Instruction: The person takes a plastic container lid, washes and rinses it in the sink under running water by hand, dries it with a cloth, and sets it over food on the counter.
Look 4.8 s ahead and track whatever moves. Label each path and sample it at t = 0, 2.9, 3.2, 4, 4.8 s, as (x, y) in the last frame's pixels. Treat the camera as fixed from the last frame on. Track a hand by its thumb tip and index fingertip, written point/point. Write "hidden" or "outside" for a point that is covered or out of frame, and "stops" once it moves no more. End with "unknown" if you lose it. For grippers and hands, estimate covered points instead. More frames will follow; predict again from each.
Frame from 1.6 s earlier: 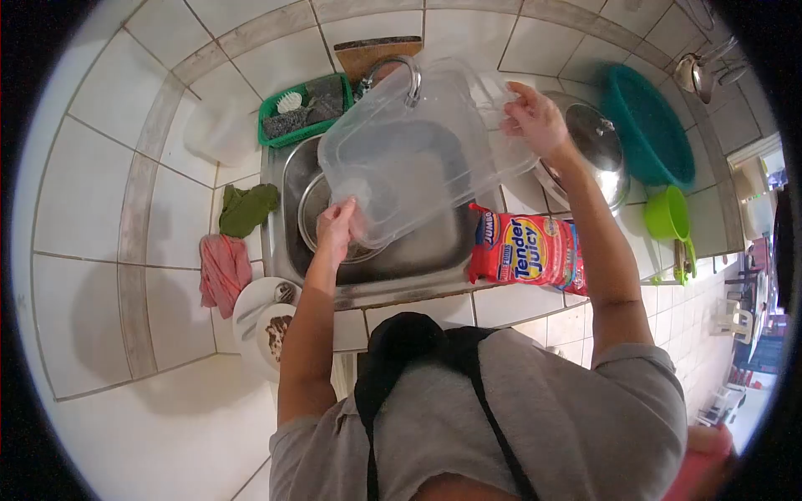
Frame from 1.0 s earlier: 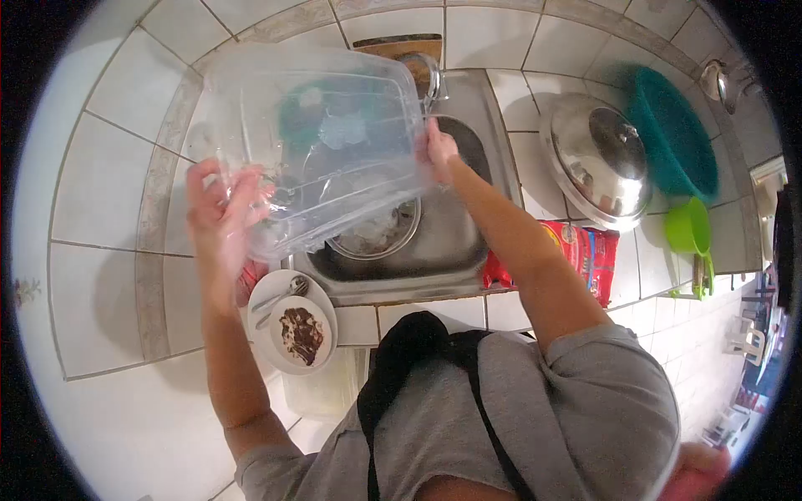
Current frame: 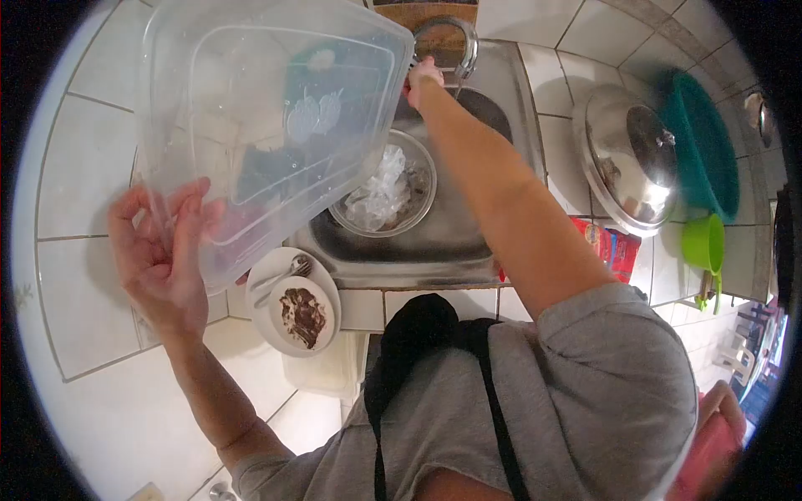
clear plastic container lid: (269, 125) hidden (702, 447) (707, 425) (717, 432)

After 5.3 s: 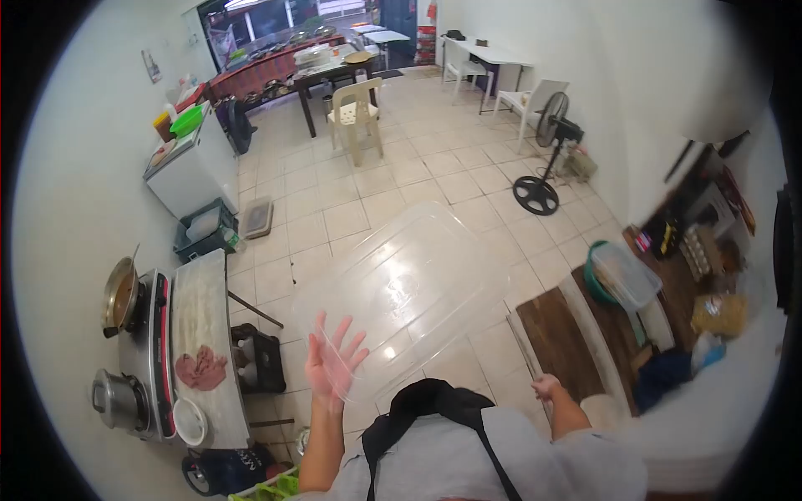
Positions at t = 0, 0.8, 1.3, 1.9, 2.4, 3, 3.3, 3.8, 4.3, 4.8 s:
clear plastic container lid: (401, 298) (310, 116) (279, 86) (264, 75) (262, 68) (266, 62) (272, 57) (272, 51) (275, 45) (279, 47)
mauve drying cloth: hidden (299, 75) (299, 75) (299, 75) (299, 75) (299, 73) (289, 54) (287, 51) (283, 46) (289, 41)
left hand: (309, 337)/(322, 314) (267, 134)/(273, 131) (250, 96)/(254, 94) (244, 79)/(246, 79) (244, 71)/(246, 73) (251, 62)/(253, 66) (258, 57)/(260, 61) (261, 50)/(266, 50) (263, 46)/(268, 45) (268, 49)/(273, 51)
right hand: (529, 385)/(532, 385) (385, 153)/(386, 153) (338, 121)/(341, 125) (294, 88)/(295, 90) (293, 73)/(295, 73) (300, 70)/(301, 69) (289, 53)/(288, 51) (282, 52)/(284, 50) (277, 50)/(278, 46) (287, 44)/(286, 41)

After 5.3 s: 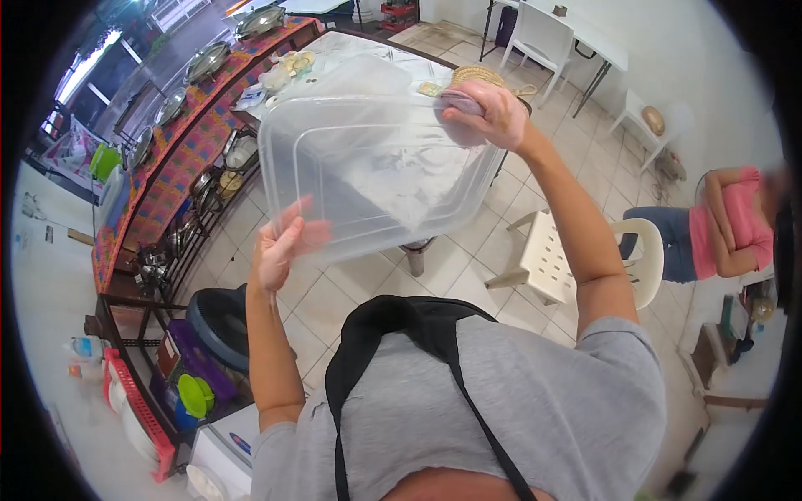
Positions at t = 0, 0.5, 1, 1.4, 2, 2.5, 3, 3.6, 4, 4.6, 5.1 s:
clear plastic container lid: (380, 173) (424, 194) (382, 193) (351, 171) (400, 198) (403, 235) (390, 245) (391, 140) (330, 216) (400, 227) (408, 241)
mauve drying cloth: (461, 115) (364, 127) (388, 113) (415, 193) (360, 179) (391, 162) (497, 183) (408, 221) (432, 171) (400, 179) (479, 169)
left hand: (301, 219)/(304, 195) (331, 204)/(341, 179) (317, 240)/(296, 202) (306, 231)/(281, 202) (342, 234)/(324, 200) (330, 281)/(325, 248) (314, 298)/(307, 269) (333, 223)/(311, 206) (228, 212)/(263, 174) (347, 223)/(350, 182) (329, 263)/(320, 213)
right hand: (447, 119)/(446, 93) (355, 168)/(346, 133) (394, 128)/(387, 113) (405, 208)/(398, 192) (341, 202)/(318, 180) (370, 182)/(368, 156) (481, 174)/(477, 166) (415, 203)/(413, 186) (437, 200)/(417, 184) (362, 145)/(356, 131) (450, 138)/(446, 136)

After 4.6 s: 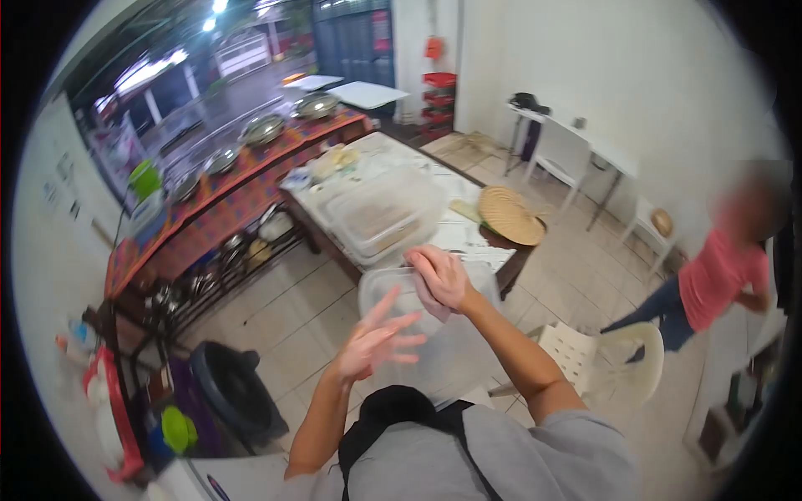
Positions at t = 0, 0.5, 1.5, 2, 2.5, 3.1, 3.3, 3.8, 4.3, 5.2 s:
clear plastic container lid: (429, 332) (432, 345) (383, 303) (419, 199) (389, 304) (396, 319) (404, 300) (415, 308) (446, 276) (336, 342)
mauve drying cloth: (432, 294) (492, 285) (486, 315) (448, 283) (409, 358) (357, 329) (376, 303) (480, 294) (401, 340) (427, 285)
left hand: (392, 323)/(395, 291) (372, 351)/(366, 310) (321, 332)/(309, 299) (316, 303)/(315, 291) (335, 328)/(335, 307) (340, 334)/(341, 311) (329, 326)/(329, 308) (342, 332)/(336, 308) (403, 328)/(407, 311) (310, 386)/(305, 371)
right hand: (408, 263)/(405, 250) (475, 262)/(472, 260) (495, 295)/(483, 292) (433, 289)/(436, 266) (392, 352)/(377, 320) (376, 338)/(369, 316) (396, 325)/(390, 306) (520, 278)/(501, 277) (414, 345)/(406, 324) (442, 319)/(427, 309)

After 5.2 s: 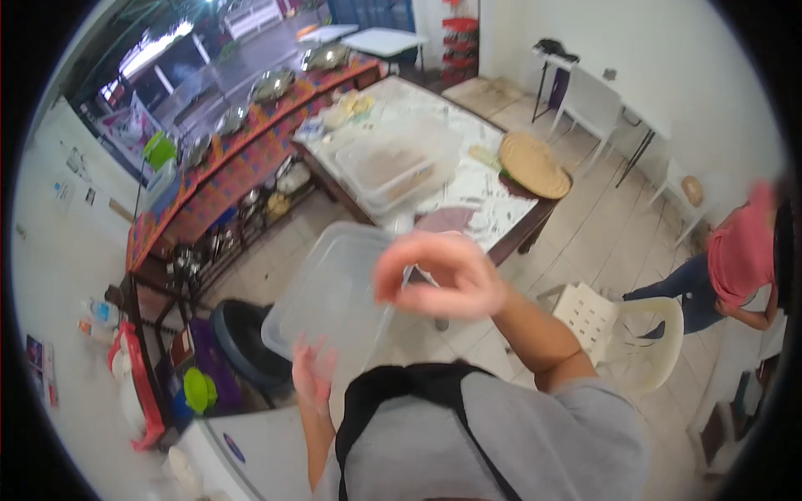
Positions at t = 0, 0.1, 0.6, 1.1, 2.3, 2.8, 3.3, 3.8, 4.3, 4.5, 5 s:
clear plastic container lid: (332, 301) (337, 296) (340, 314) (376, 297) (596, 346) (667, 429) outside outside outside outside outside
left hand: (305, 348)/(302, 331) (304, 351)/(301, 335) (310, 366)/(304, 349) (338, 349)/(332, 331) (565, 323)/(563, 302) (670, 403)/(671, 397) (685, 463)/(680, 465) outside outside unknown
right hand: (408, 295)/(390, 281) (418, 380)/(399, 390) (400, 474)/(384, 488) (489, 428)/(480, 429) (688, 477)/(692, 467) unknown

